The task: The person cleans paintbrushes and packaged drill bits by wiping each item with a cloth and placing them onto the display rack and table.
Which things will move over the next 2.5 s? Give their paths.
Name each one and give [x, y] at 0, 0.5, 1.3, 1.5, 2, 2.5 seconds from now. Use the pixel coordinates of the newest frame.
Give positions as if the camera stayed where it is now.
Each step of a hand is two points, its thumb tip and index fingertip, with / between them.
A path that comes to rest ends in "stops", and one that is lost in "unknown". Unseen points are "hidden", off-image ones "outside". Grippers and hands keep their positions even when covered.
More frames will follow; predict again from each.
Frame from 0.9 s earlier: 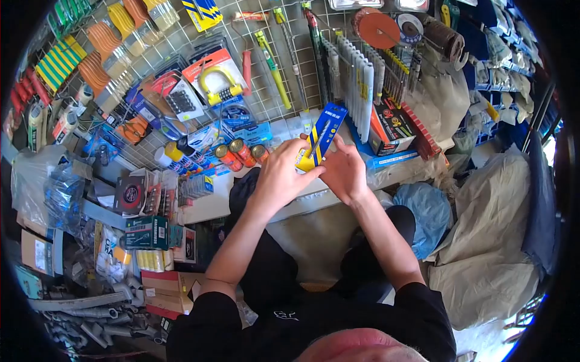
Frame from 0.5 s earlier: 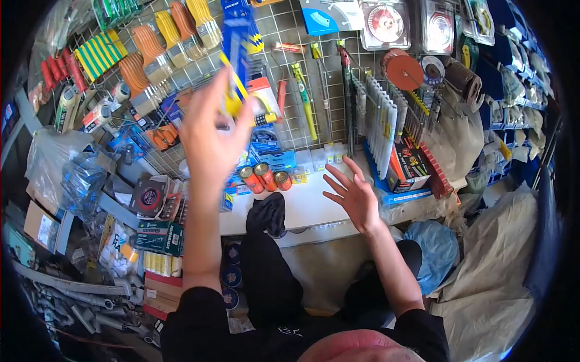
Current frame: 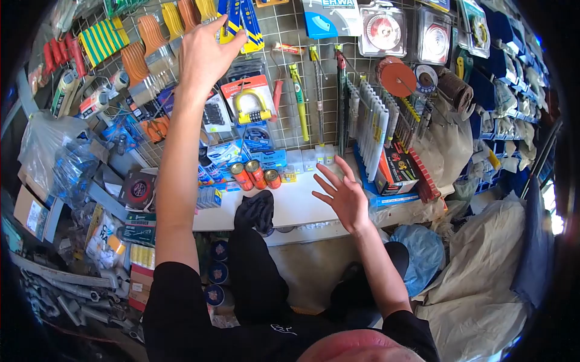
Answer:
blue and yellow carded package: [231, 15] [232, 23] [245, 43] [245, 43] hidden hidden
black cloth: [256, 211] [256, 211] [260, 210] [261, 212] [275, 219] [239, 202]
left hand: [244, 33]/[222, 17] [242, 26]/[222, 15] [254, 220]/[254, 203] [254, 222]/[254, 211] [263, 220]/[265, 201] [249, 213]/[246, 199]
right hand: [347, 178]/[336, 157] [344, 181]/[332, 157] [337, 180]/[329, 171] [321, 188]/[314, 180] [281, 218]/[279, 208] [314, 234]/[314, 217]

